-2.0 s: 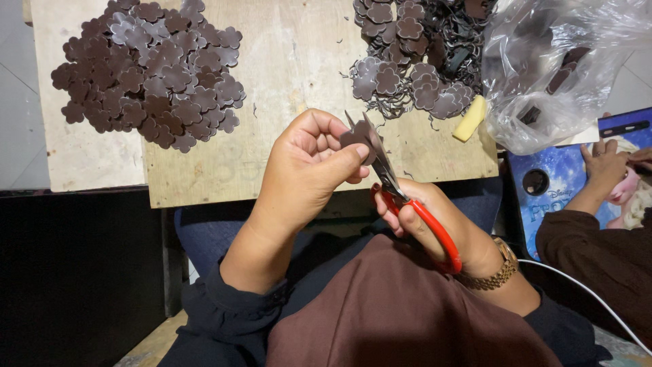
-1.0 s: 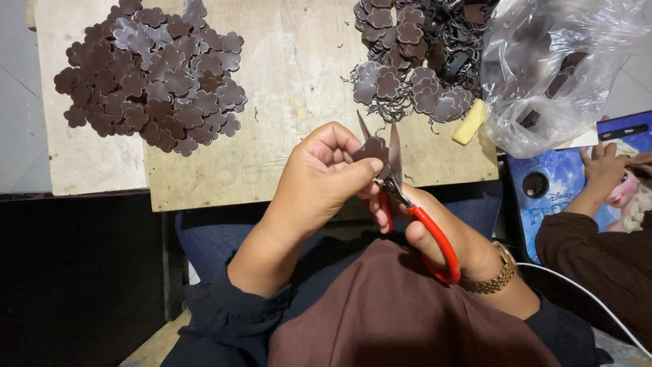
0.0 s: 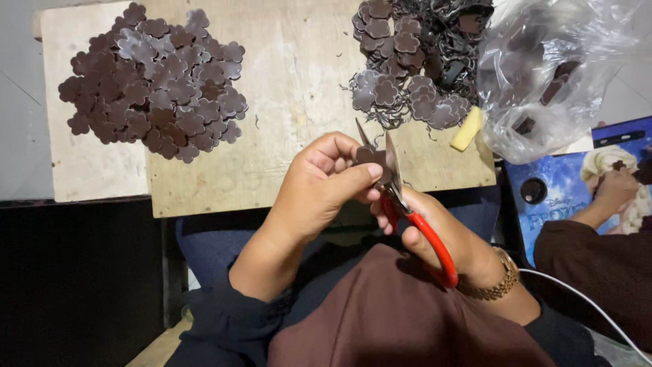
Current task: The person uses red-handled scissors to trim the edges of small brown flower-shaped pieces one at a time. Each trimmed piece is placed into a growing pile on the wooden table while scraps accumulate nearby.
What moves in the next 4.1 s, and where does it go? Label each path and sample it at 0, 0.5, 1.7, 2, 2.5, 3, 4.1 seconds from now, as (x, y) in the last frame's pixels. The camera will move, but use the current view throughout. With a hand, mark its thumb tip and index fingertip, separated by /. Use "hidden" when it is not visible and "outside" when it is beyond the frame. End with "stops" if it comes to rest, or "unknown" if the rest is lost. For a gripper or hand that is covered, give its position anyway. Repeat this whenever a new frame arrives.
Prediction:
brown flower-shaped piece: (373, 164) (374, 165) (382, 160) (379, 159) (372, 157) (363, 155) (354, 156)
left hand: (371, 165)/(365, 161) (377, 168)/(372, 164) (382, 163)/(373, 171) (374, 157)/(374, 161) (370, 154)/(370, 159) (363, 151)/(362, 156) (359, 157)/(359, 161)
right hand: (412, 236)/(368, 199) (416, 230)/(369, 200) (404, 211)/(375, 209) (409, 210)/(380, 212) (405, 207)/(383, 215) (402, 208)/(389, 219) (398, 216)/(378, 217)

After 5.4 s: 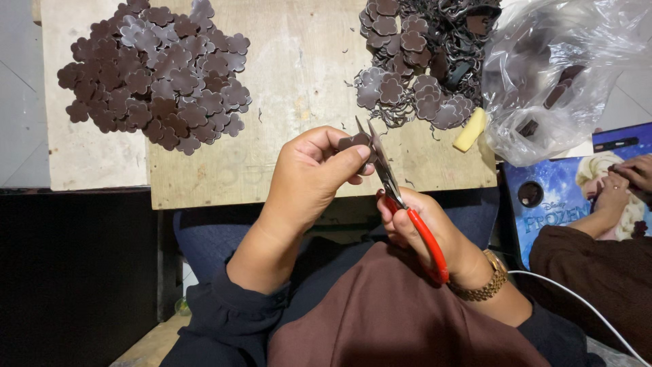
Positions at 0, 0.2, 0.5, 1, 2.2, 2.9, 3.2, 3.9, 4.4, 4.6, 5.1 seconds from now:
red-handled scissors: (395, 197) (396, 197) (398, 196) (394, 197) (405, 207) (395, 232) (387, 231) (387, 221) (385, 217) (386, 214) (387, 209)
brown flower-shaped piece: (356, 151) (354, 150) (349, 149) (360, 151) (372, 159) (357, 184) (361, 192) (365, 189) (367, 179) stops
left hand: (361, 149)/(360, 152) (359, 149)/(358, 152) (352, 148)/(360, 147) (361, 153)/(366, 147) (375, 166)/(365, 152) (359, 188)/(349, 172) (359, 189)/(351, 187) (361, 187)/(353, 189) (360, 176)/(355, 183) (360, 175)/(355, 182) (358, 173)/(359, 167)
right hand: (400, 216)/(387, 224) (401, 213)/(389, 225) (410, 217)/(384, 221) (405, 219)/(371, 213) (415, 236)/(376, 220) (416, 281)/(366, 247) (408, 281)/(349, 234) (400, 250)/(358, 238) (396, 252)/(360, 233) (397, 240)/(362, 235) (391, 228)/(369, 232)

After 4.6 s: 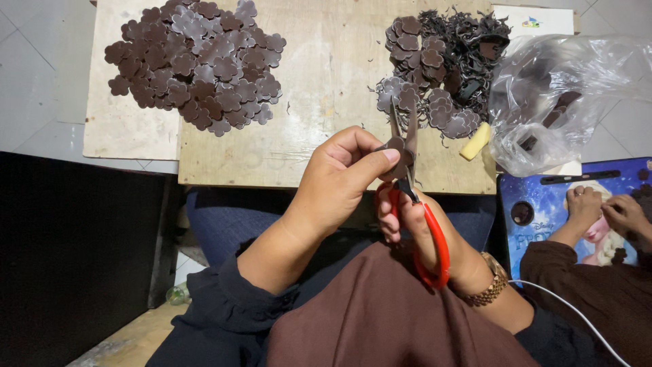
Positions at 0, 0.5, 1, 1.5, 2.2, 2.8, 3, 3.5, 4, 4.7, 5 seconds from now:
red-handled scissors: (409, 191) (408, 190) (404, 190) (402, 194) (402, 197) (399, 196) (400, 195) (403, 187) (395, 198) stops
brown flower-shaped piece: (394, 158) (392, 158) (389, 160) (384, 164) (380, 168) (365, 158) (369, 158) (365, 150) (362, 150) (359, 159) (360, 157)
left hand: (390, 155)/(385, 161) (387, 154)/(388, 150) (383, 149)/(385, 152) (380, 152)/(380, 153) (378, 155)/(378, 157) (371, 151)/(370, 149) (374, 152)/(371, 152) (372, 155)/(371, 140) (367, 156)/(360, 133) (364, 167)/(345, 143) (364, 165)/(343, 142)
right hand: (422, 208)/(382, 213) (413, 203)/(387, 212) (409, 206)/(388, 217) (407, 210)/(385, 222) (409, 212)/(388, 221) (407, 215)/(374, 214) (404, 215)/(376, 213) (405, 200)/(386, 211) (402, 219)/(368, 204) (396, 226)/(384, 225) (401, 224)/(391, 228)

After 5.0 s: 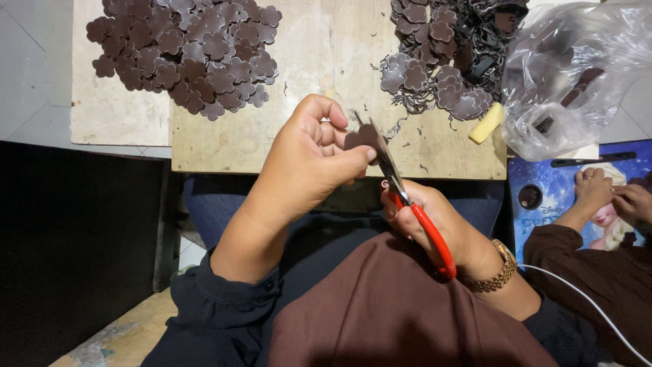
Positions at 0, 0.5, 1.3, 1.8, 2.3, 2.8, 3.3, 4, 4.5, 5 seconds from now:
red-handled scissors: (399, 193) (402, 191) (405, 193) (415, 194) (418, 184) (418, 181) (416, 176) (410, 183) (414, 178) (428, 156)
brown flower-shaped piece: (363, 143) (369, 141) (380, 153) (391, 161) (405, 153) (407, 149) (404, 143) (391, 144) (403, 143) (381, 131)
left hand: (367, 152)/(344, 126) (372, 146)/(349, 126) (383, 156)/(374, 152) (390, 162)/(386, 163) (405, 152)/(396, 159) (408, 148)/(401, 151) (402, 146)/(394, 151) (386, 138)/(386, 139) (397, 139)/(395, 140) (377, 132)/(382, 117)
right hand: (407, 216)/(395, 218) (409, 215)/(385, 209) (419, 223)/(371, 199) (432, 217)/(376, 199) (424, 202)/(391, 199) (414, 196)/(390, 194) (429, 202)/(386, 201) (422, 205)/(378, 202) (417, 193)/(386, 196) (443, 161)/(406, 181)

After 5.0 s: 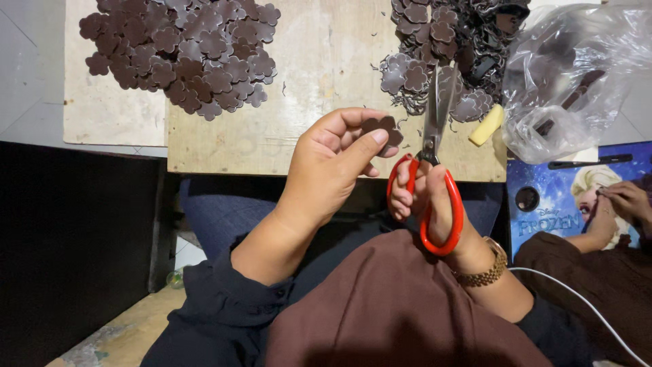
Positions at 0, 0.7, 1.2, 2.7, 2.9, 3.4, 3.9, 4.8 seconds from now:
red-handled scissors: (429, 160) (417, 186) (420, 195) (407, 189) (407, 185) (403, 189) (416, 180) (404, 192)
brown flower-shaped piece: (381, 135) (378, 133) (388, 144) (372, 134) (377, 130) (373, 135) (366, 119) (383, 131)
left hand: (378, 136)/(383, 120) (375, 142)/(379, 131) (386, 156)/(366, 113) (365, 146)/(349, 125) (365, 145)/(360, 131) (365, 150)/(356, 129) (357, 129)/(352, 124) (367, 139)/(366, 137)
right hand: (444, 166)/(406, 185) (426, 206)/(392, 192) (430, 229)/(394, 212) (417, 226)/(394, 214) (414, 220)/(390, 211) (409, 221)/(383, 208) (424, 204)/(389, 201) (407, 224)/(377, 206)

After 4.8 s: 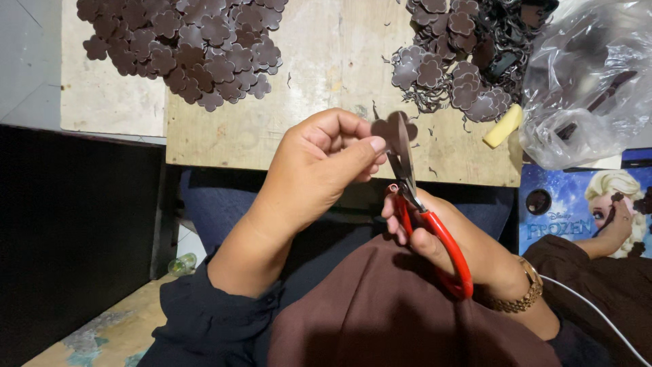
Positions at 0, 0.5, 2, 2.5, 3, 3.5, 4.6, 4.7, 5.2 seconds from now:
red-handled scissors: (413, 199) (413, 203) (418, 195) (417, 195) (418, 191) (416, 195) (421, 191) (421, 190) (491, 155)
brown flower-shaped piece: (393, 134) (402, 139) (409, 133) (401, 137) (395, 125) (400, 136) (401, 142) (401, 142) (401, 149)
left hand: (376, 141)/(374, 138) (387, 154)/(377, 149) (394, 154)/(381, 136) (387, 151)/(385, 146) (385, 145)/(382, 138) (391, 153)/(384, 146) (395, 157)/(388, 148) (394, 160)/(390, 143) (395, 165)/(391, 143)
right hand: (415, 236)/(383, 211) (425, 242)/(383, 220) (440, 228)/(399, 228) (428, 227)/(395, 218) (429, 227)/(380, 202) (429, 233)/(381, 204) (436, 215)/(383, 211) (442, 215)/(383, 212) (437, 184)/(435, 164)

